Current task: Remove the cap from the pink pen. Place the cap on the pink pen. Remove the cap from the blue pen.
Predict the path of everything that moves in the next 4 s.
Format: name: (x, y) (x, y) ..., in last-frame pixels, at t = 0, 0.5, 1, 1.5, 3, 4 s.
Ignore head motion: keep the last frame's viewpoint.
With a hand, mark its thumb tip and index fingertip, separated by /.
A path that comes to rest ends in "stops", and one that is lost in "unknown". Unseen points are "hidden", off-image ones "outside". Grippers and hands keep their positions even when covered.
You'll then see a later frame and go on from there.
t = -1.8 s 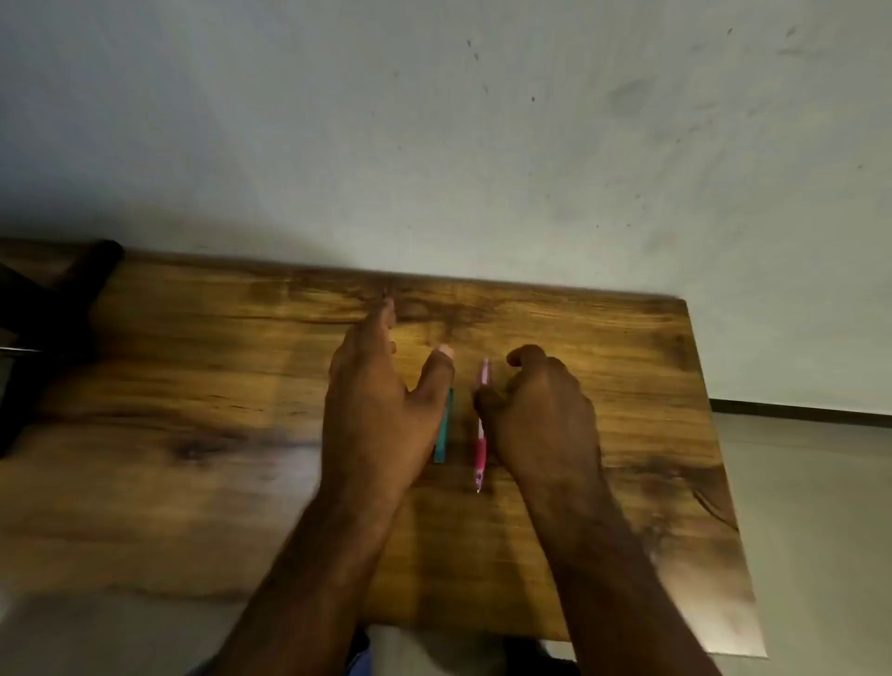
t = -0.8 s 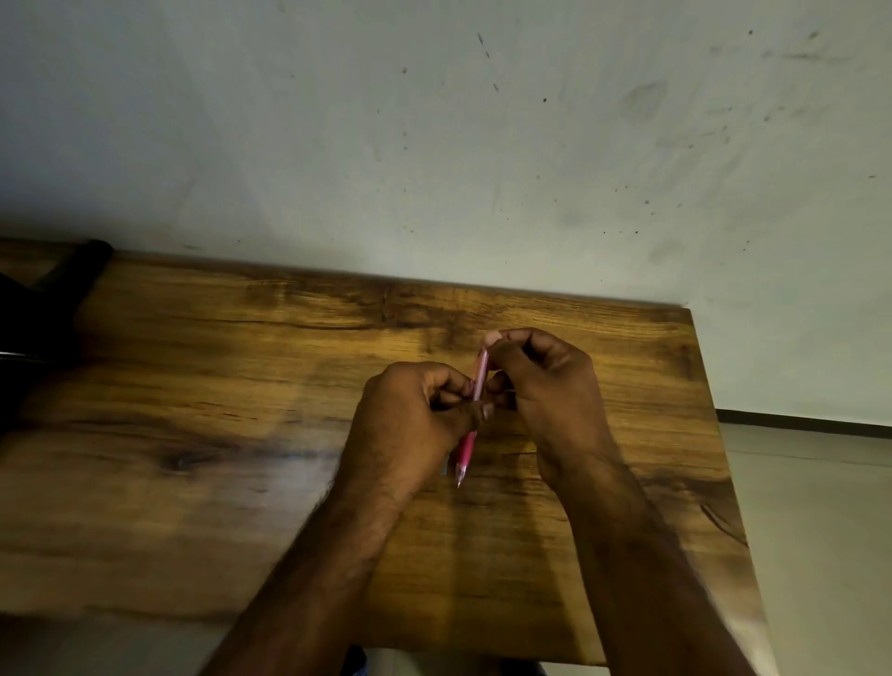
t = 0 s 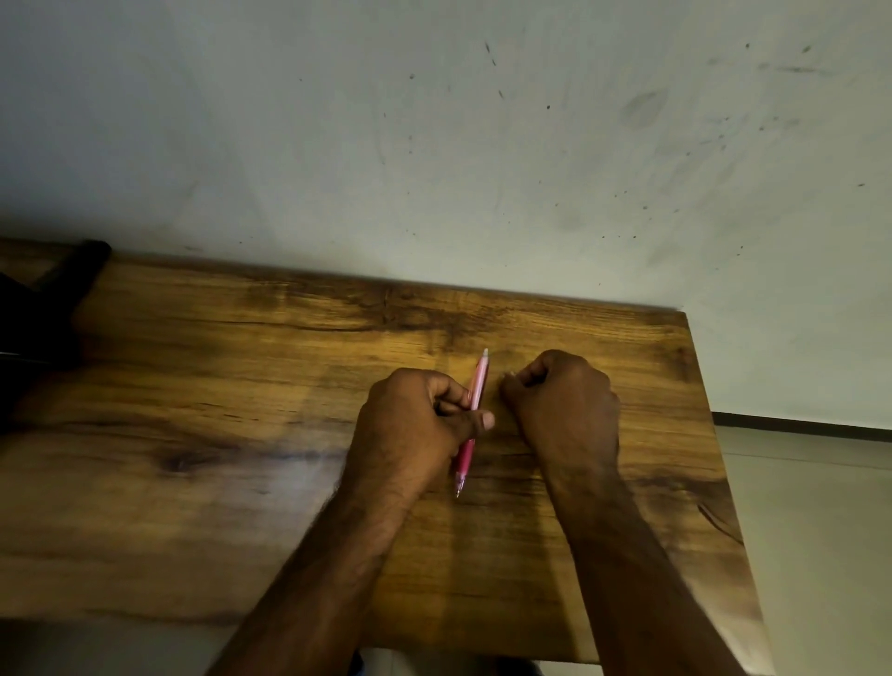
pink mechanical pencil: (472, 422) (474, 423) (484, 425) (483, 432) (495, 450) (482, 457)
teal lead case: hidden hidden hidden hidden (445, 454) (417, 410)
small pink pencil cap: (509, 359) (517, 378) (517, 378) (517, 378) (517, 378) hidden
small teal case cap: hidden hidden hidden hidden (448, 403) (447, 378)
tiny pencil eraser plug: (485, 353) (489, 354) (502, 355) hidden (530, 379) hidden
left hand: (494, 417)/(478, 406) (495, 416)/(483, 411) (504, 421)/(491, 411) (506, 426)/(487, 419) (465, 420)/(436, 415) (439, 404)/(432, 385)
right hand: (506, 370)/(521, 385) (512, 335)/(514, 356) (508, 341)/(504, 358) (523, 361)/(540, 381) (482, 408)/(510, 425) (456, 370)/(459, 361)

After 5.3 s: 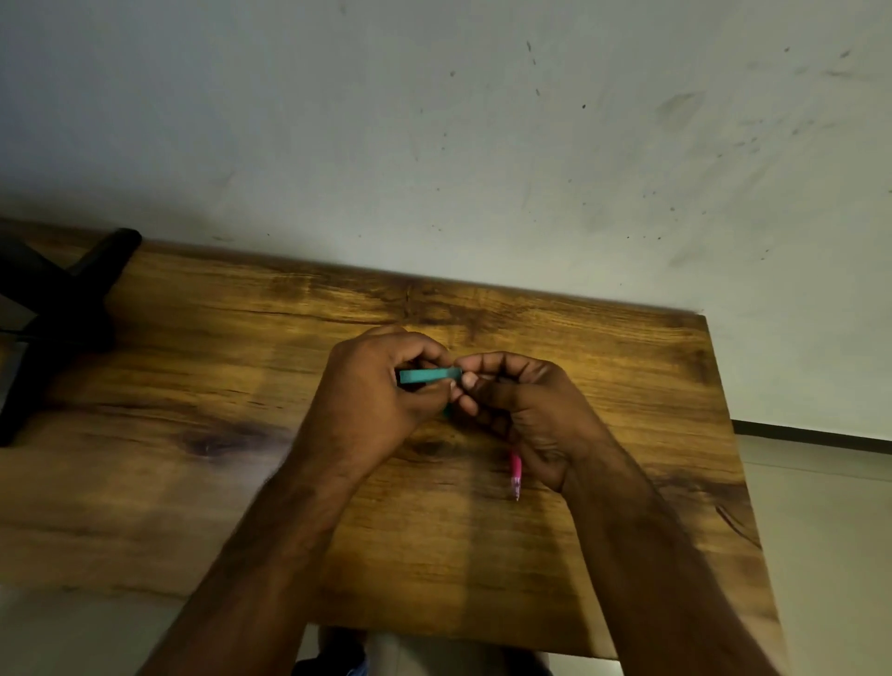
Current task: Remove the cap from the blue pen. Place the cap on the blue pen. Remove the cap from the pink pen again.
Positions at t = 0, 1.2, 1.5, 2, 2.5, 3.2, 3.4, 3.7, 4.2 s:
pink mechanical pencil: (516, 463) (516, 463) (516, 463) (516, 463) (516, 463) (536, 439) (544, 394) (510, 350) (472, 348)
teal lead case: (425, 376) (422, 373) (437, 382) hidden hidden (475, 383) stops
thin pencil lead: hidden (511, 344) (504, 347) (488, 345) (492, 350) (582, 327) (584, 324) (548, 317) (527, 316)
left hand: (452, 385)/(451, 362) (442, 377)/(436, 356) (458, 378)/(446, 356) (472, 355)/(466, 347) (497, 348)/(487, 339) (541, 422)/(503, 421) (531, 393)/(505, 398) (483, 361)/(476, 341) (456, 361)/(451, 343)
right hand: (464, 385)/(455, 369) (540, 342)/(547, 329) (529, 340)/(536, 320) (513, 337)/(523, 312) (503, 346)/(497, 347) (610, 323)/(601, 329) (611, 319)/(603, 324) (575, 309)/(566, 312) (555, 307)/(547, 314)

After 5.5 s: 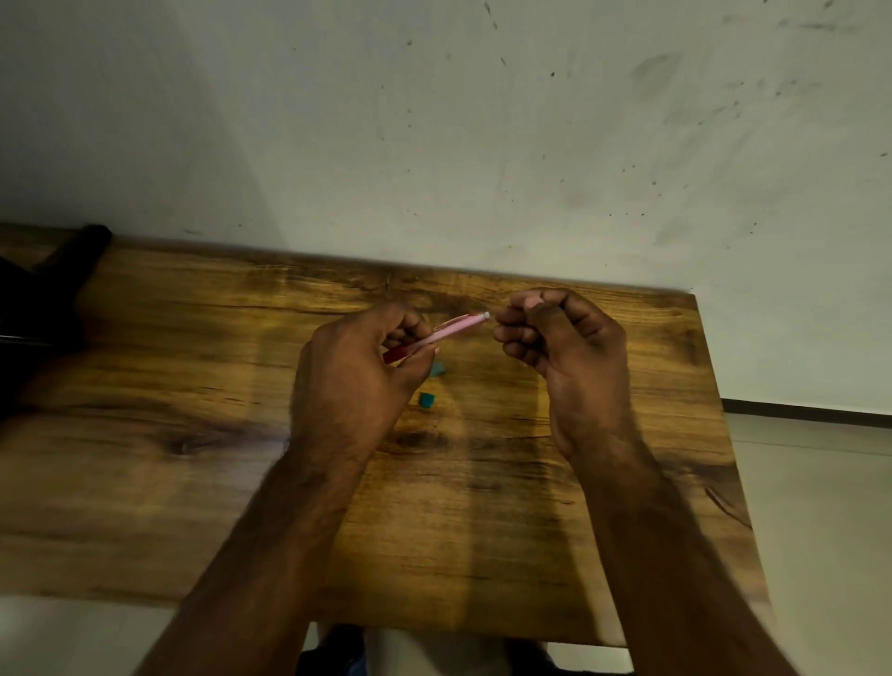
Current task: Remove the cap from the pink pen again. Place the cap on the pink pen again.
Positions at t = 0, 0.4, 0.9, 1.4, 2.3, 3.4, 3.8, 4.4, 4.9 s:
pink mechanical pencil: (426, 340) (424, 342) (424, 344) (427, 345) (434, 344) (436, 346) (440, 345) (451, 341) (451, 346)
tiny pencil eraser plug: (536, 361) (536, 361) hidden hidden (496, 314) stops
left hand: (437, 348)/(431, 330) (435, 348)/(429, 329) (436, 352)/(430, 334) (440, 355)/(434, 335) (442, 353)/(436, 334) (443, 351)/(443, 333) (447, 350)/(447, 333) (452, 349)/(452, 332) (452, 350)/(453, 338)
right hand: (535, 303)/(513, 302) (555, 310)/(539, 306) (532, 346)/(535, 352) (546, 323)/(537, 335) (506, 313)/(494, 312) (505, 312)/(495, 310) (503, 311)/(496, 307) (504, 307)/(502, 303) (513, 308)/(503, 307)

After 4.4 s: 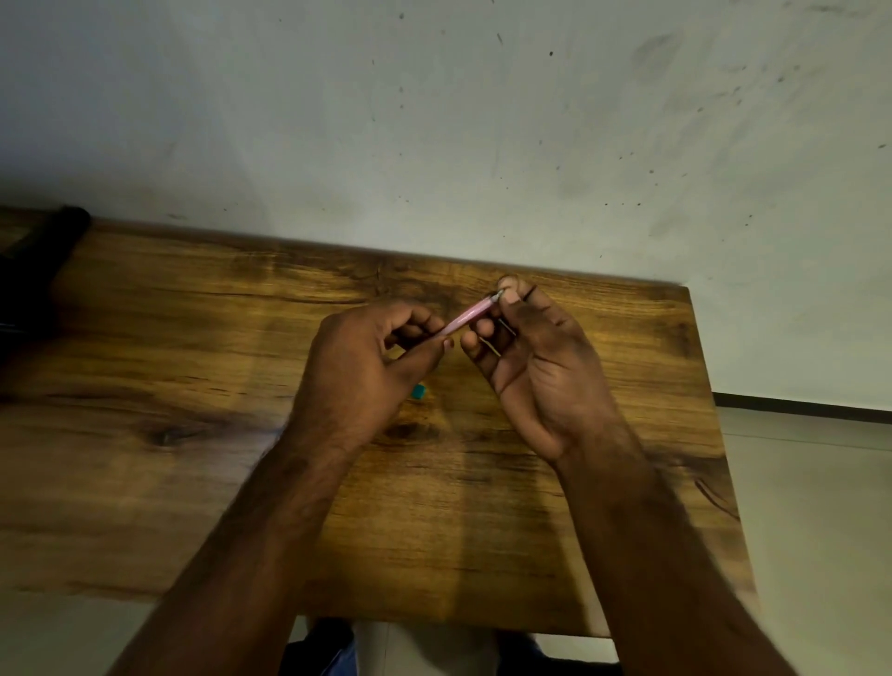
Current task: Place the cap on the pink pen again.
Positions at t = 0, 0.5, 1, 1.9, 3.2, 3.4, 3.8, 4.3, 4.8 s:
pink mechanical pencil: (443, 332) (442, 338) (432, 339) (436, 341) (425, 342) (430, 342) stops
small pink pencil cap: hidden hidden hidden hidden hidden hidden (512, 310) (503, 311) (494, 316)
tiny pencil eraser plug: (498, 294) (494, 299) (491, 309) (496, 315) (482, 312) (488, 314) (496, 317) hidden hidden
right hand: (498, 297)/(496, 293) (507, 298)/(496, 297) (502, 305)/(493, 314) (504, 324)/(496, 305) (555, 332)/(547, 311) (549, 330)/(539, 311) (525, 308)/(536, 288) (514, 315)/(527, 294) (507, 317)/(523, 301)

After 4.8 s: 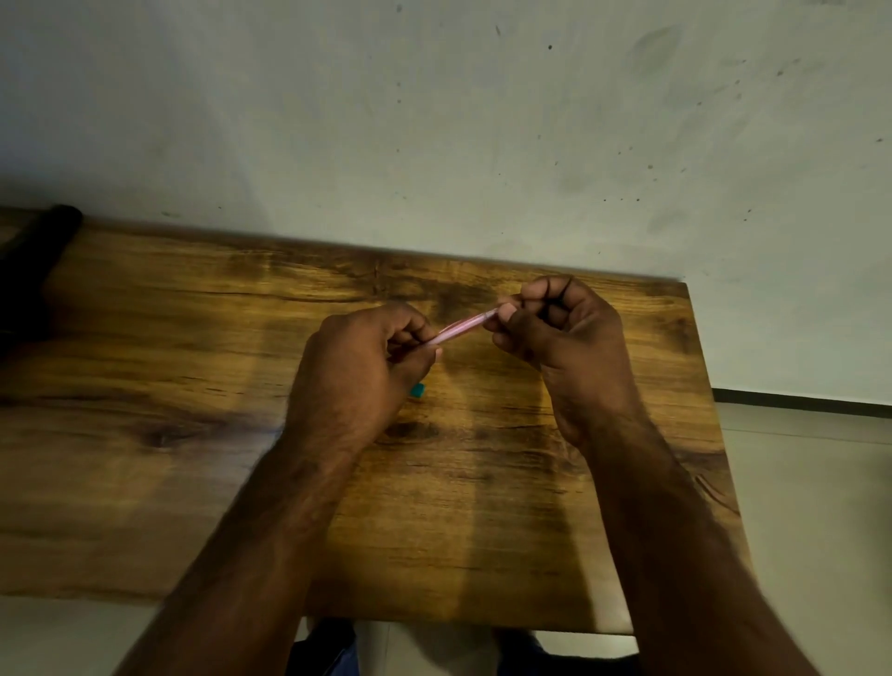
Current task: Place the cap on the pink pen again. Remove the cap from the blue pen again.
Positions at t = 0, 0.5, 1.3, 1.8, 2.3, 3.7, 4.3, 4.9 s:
pink mechanical pencil: (438, 339) (450, 338) (501, 391) (500, 418) (500, 418) (500, 418) (500, 418) (501, 390)
teal lead case: (413, 366) (413, 366) (413, 366) (413, 366) (402, 362) (444, 357) (439, 358) (427, 361)
small teal case cap: (417, 390) (417, 390) (417, 390) hidden hidden (479, 348) (471, 350) (441, 349)
left hand: (439, 346)/(440, 332) (450, 346)/(447, 333) (404, 338)/(406, 328) (392, 336)/(398, 330) (418, 370)/(405, 343) (453, 364)/(447, 350) (447, 363)/(443, 347) (439, 367)/(421, 358)
right hand: (507, 314)/(522, 297) (505, 309)/(517, 290) (488, 343)/(492, 328) (412, 378)/(420, 357) (456, 346)/(461, 335) (482, 351)/(479, 341) (473, 356)/(473, 341) (482, 361)/(505, 340)

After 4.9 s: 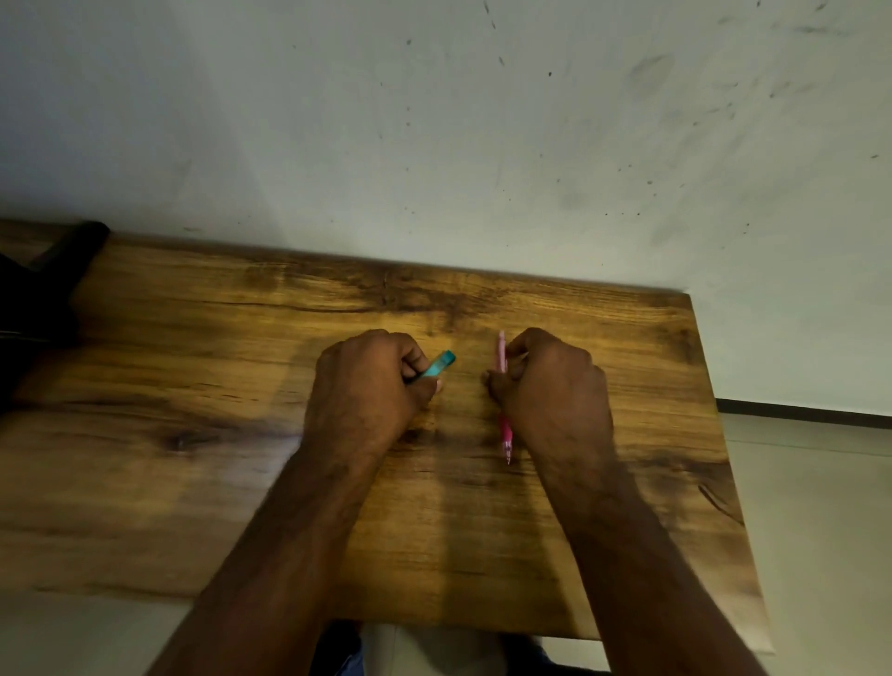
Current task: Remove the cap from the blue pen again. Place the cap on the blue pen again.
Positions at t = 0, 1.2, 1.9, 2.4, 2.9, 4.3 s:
pink mechanical pencil: (505, 397) (571, 330) (584, 329) (581, 321) stops
small pink pencil cap: (502, 337) (635, 320) (644, 322) (641, 323) (646, 321) (634, 322)
left hand: (446, 376)/(428, 367) (438, 315)/(445, 312) (466, 348)/(463, 318) (472, 350)/(472, 318) (475, 354)/(472, 320) (477, 361)/(471, 325)
right hand: (487, 370)/(510, 349) (645, 310)/(605, 333) (653, 310)/(611, 331) (652, 314)/(608, 335) (652, 310)/(610, 333) (644, 310)/(603, 331)

